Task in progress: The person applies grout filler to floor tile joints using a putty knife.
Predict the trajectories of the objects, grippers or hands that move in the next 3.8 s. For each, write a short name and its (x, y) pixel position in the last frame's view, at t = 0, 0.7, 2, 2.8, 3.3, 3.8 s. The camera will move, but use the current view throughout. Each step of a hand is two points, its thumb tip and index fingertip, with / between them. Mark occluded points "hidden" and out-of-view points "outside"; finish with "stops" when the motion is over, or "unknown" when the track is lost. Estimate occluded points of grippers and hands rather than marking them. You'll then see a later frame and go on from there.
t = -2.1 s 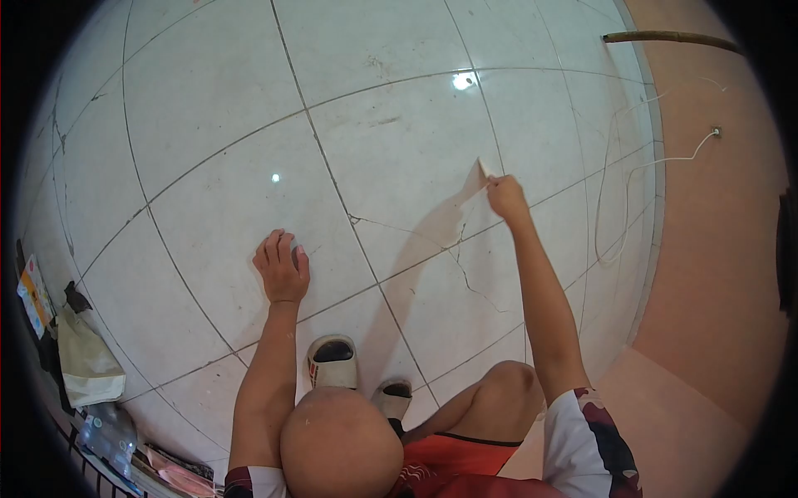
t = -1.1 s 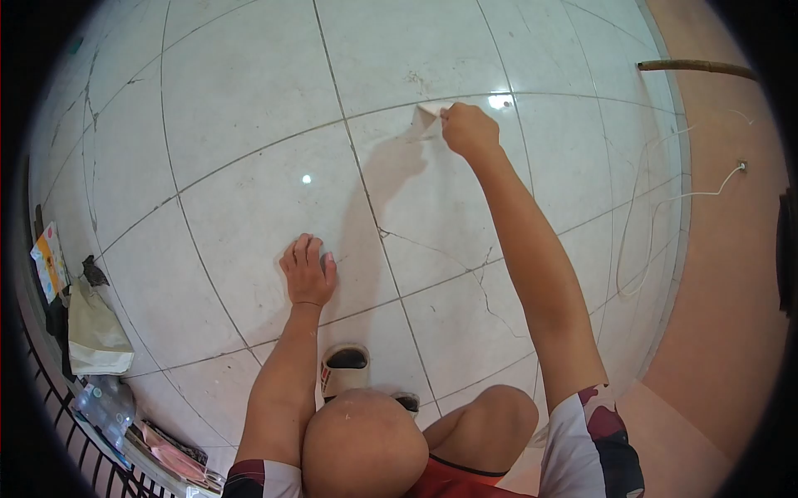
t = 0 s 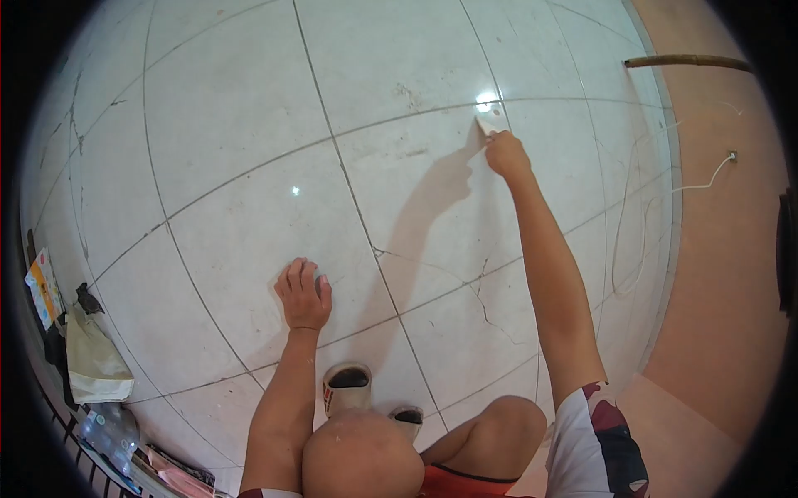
metal putty knife with wooden handle: (490, 129) (498, 119) (495, 121) (491, 147) (492, 140) (485, 146)

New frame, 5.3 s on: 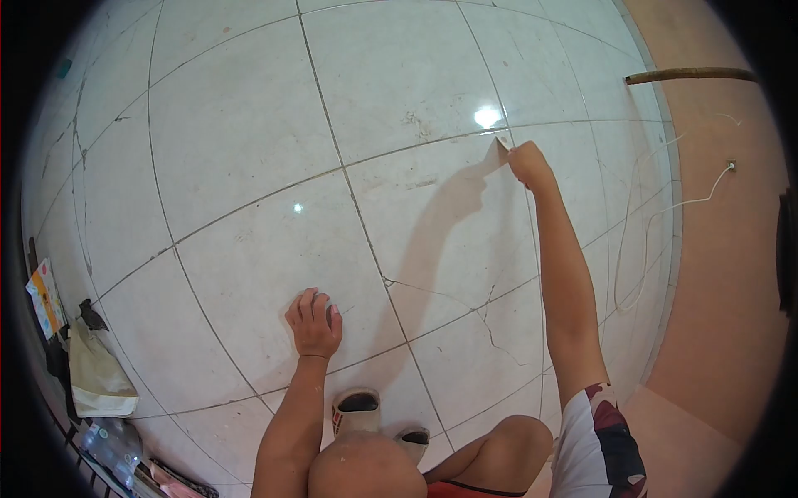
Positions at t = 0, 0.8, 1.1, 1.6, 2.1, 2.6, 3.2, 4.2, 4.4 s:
metal putty knife with wooden handle: (507, 147) (494, 171) (521, 222) (520, 162) stops
left hand: (332, 310)/(325, 297) (335, 310)/(327, 297) (334, 304)/(325, 293) (397, 151)/(386, 134) stops
right hand: (510, 151)/(512, 157) (502, 181)/(499, 174) (529, 235)/(524, 215) (527, 172)/(520, 164) (523, 181)/(519, 180) (522, 174)/(519, 172) (524, 179)/(521, 177) (524, 177)/(518, 174) (521, 170)/(517, 169)

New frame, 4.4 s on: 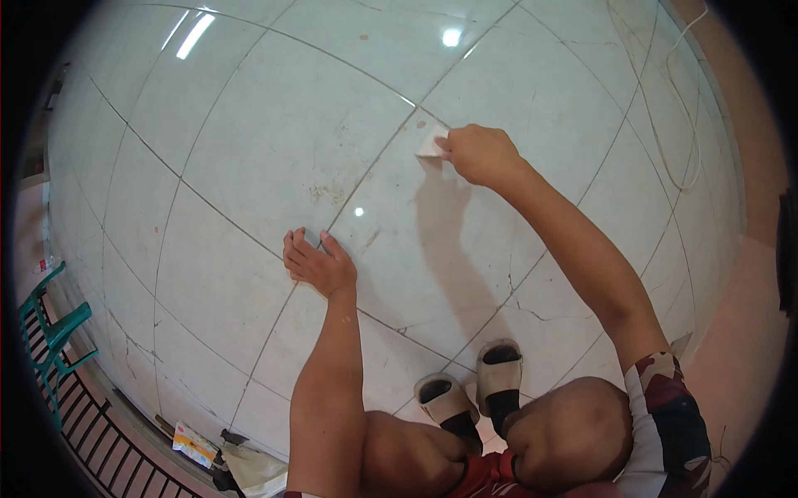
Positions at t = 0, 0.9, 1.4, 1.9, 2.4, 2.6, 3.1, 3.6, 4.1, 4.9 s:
metal putty knife with wooden handle: (441, 144) (435, 138) (437, 146) (434, 146) (436, 146) (437, 148) (431, 140) (427, 136) (423, 134) (445, 177)
right hand: (454, 156)/(453, 153) (449, 151)/(446, 148) (446, 159)/(444, 150) (435, 150)/(429, 137) (437, 148)/(434, 139) (437, 150)/(436, 143) (432, 152)/(438, 148) (432, 144)/(433, 143) (427, 151)/(429, 147) (465, 200)/(466, 180)

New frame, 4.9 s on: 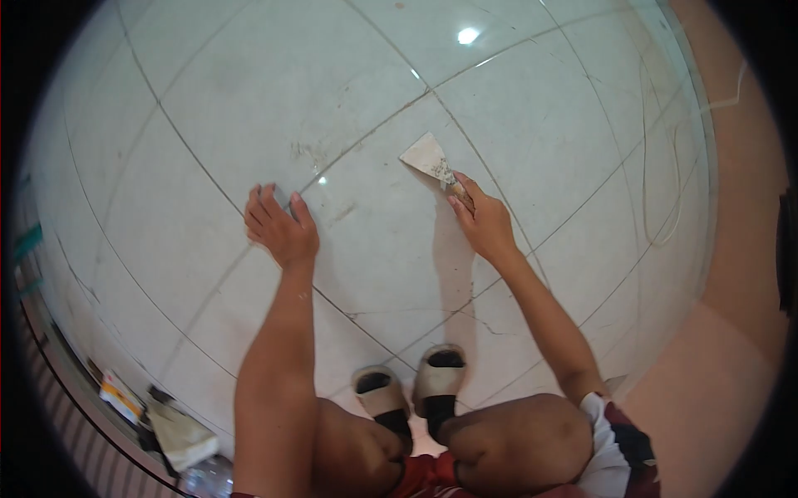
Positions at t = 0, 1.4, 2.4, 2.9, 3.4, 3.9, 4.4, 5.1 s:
metal putty knife with wooden handle: (439, 169) (464, 170) (518, 148) (558, 141) (570, 122) (581, 116) (620, 139) (594, 251)
left hand: (294, 196)/(272, 185) (293, 197)/(271, 185) (294, 197)/(271, 184) (293, 197)/(271, 184) (297, 197)/(273, 186) (297, 197)/(273, 187) (295, 199)/(272, 188) (306, 105)/(319, 107)
right hand: (454, 198)/(459, 178) (495, 179)/(473, 192) (515, 174)/(523, 164) (550, 167)/(544, 162) (557, 151)/(544, 147) (564, 146)/(551, 137) (592, 188)/(602, 139) (586, 285)/(631, 262)

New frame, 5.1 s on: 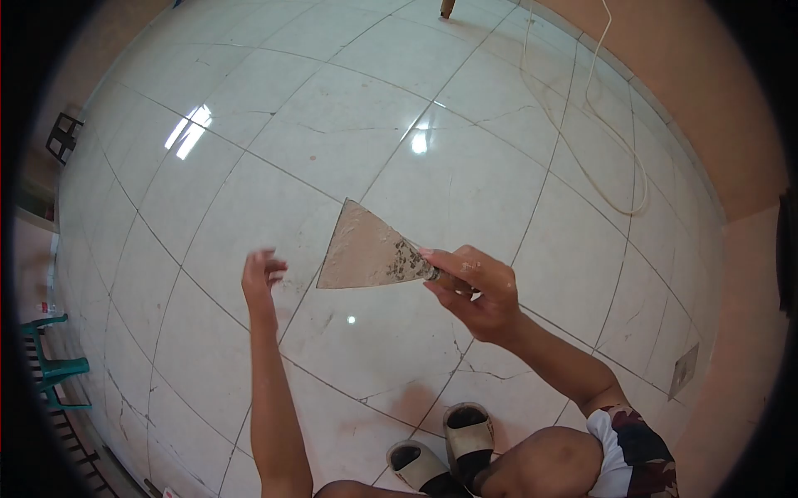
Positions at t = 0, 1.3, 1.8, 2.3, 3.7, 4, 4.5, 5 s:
metal putty knife with wooden handle: (397, 259) (423, 312) (438, 269) (392, 206) (315, 157) (319, 157) (322, 154) (321, 150)
left hand: (260, 252)/(273, 251) (398, 321)/(398, 309) (368, 304)/(363, 280) (338, 281)/(330, 268) (340, 286)/(335, 280) stops
right hand: (431, 285)/(425, 248) (446, 303)/(447, 270) (447, 283)/(452, 282) (406, 214)/(395, 201) (327, 150)/(327, 149) stops

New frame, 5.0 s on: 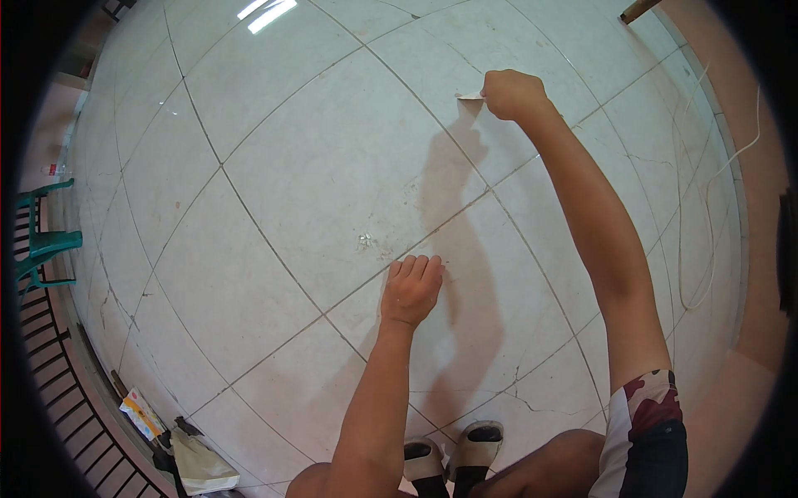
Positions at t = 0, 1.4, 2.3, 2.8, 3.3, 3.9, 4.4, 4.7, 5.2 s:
metal putty knife with wooden handle: (479, 96) (480, 105) (420, 121) (415, 123) (344, 74) (333, 84) (351, 106) (390, 180) (488, 290)
left hand: (439, 271)/(437, 265) (439, 272)/(437, 265) (439, 271)/(436, 264) (438, 272)/(435, 263) (438, 271)/(434, 265) (437, 272)/(434, 266) (436, 272)/(434, 267) (439, 273)/(435, 270) (359, 425)/(352, 415)
right hand: (493, 100)/(493, 98) (494, 106)/(491, 104) (440, 132)/(441, 134) (433, 124)/(433, 127) (360, 73)/(362, 75) (348, 83)/(350, 84) (370, 108)/(368, 108) (411, 185)/(410, 185) (501, 311)/(492, 272)

